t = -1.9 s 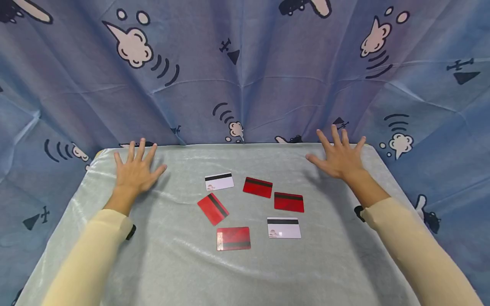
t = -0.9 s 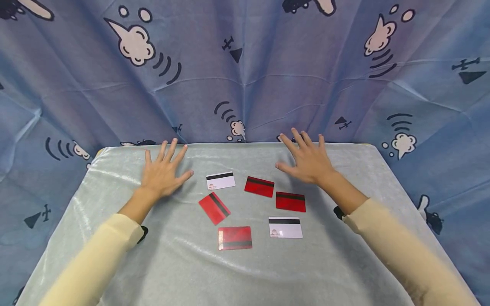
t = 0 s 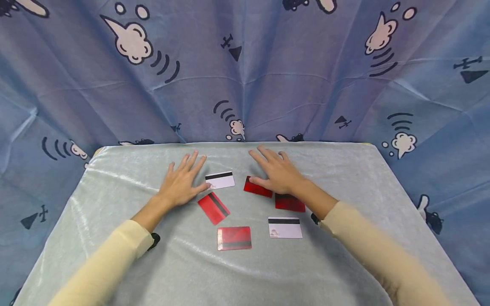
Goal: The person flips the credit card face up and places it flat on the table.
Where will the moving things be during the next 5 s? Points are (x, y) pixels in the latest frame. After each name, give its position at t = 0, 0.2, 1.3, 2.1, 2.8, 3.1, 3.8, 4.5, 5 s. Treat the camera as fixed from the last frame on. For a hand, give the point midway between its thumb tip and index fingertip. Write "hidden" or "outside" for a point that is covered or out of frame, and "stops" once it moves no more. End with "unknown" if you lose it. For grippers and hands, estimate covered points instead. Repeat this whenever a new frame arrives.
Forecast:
right hand: (257, 165) (251, 169) (243, 174) (237, 174) stops

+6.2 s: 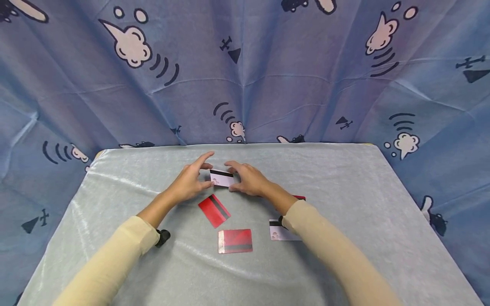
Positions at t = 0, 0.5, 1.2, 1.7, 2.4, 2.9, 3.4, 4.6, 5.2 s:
white credit card: (222, 178) (222, 178) (222, 177) (221, 171) (219, 166) stops
right hand: (235, 176) (228, 175) (228, 173) (227, 168) (225, 162) (223, 163) (220, 161) (218, 156) (232, 157)

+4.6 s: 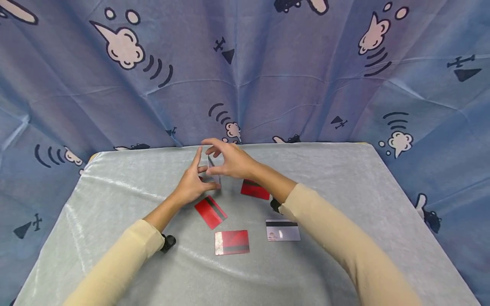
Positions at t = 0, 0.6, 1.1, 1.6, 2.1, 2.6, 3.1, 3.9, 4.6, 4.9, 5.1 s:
white credit card: (214, 169) (216, 168) (218, 171) (219, 173) (220, 180) stops
left hand: (219, 165) (212, 164) (214, 164) (216, 166) (217, 173) (218, 176) (218, 177) (216, 178) (216, 199) stops
right hand: (213, 157) (227, 158) (236, 163) (238, 168) (237, 176) (237, 179) (237, 180) (233, 186) (229, 208) stops

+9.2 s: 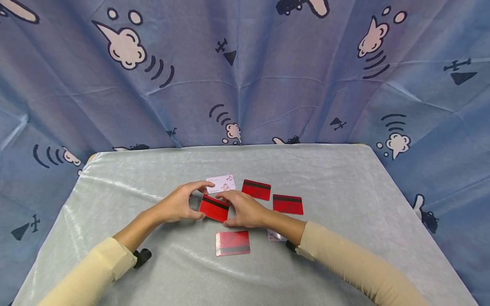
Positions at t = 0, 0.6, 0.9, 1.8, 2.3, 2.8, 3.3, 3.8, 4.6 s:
red-backed credit card: (214, 208) (214, 207) (214, 207) (215, 201) (213, 194) (212, 192) (211, 192) (213, 195) (215, 195)
left hand: (218, 200) (219, 200) (219, 201) (217, 194) (223, 192) (224, 190) (223, 188) (227, 198) (226, 193)
right hand: (227, 209) (222, 209) (222, 209) (222, 203) (220, 197) (219, 196) (218, 193) (211, 189) (213, 189)

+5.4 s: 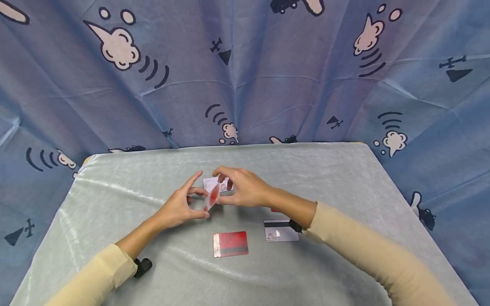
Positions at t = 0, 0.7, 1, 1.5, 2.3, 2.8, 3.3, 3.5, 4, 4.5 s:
left hand: (215, 192) (214, 192) (215, 194) (215, 197) (216, 200) (216, 200) (228, 223) (230, 232) (230, 238) (229, 240)
right hand: (223, 189) (233, 197) (234, 200) (234, 202) (233, 204) (235, 203) (242, 214) (244, 221) (248, 232) (249, 237)

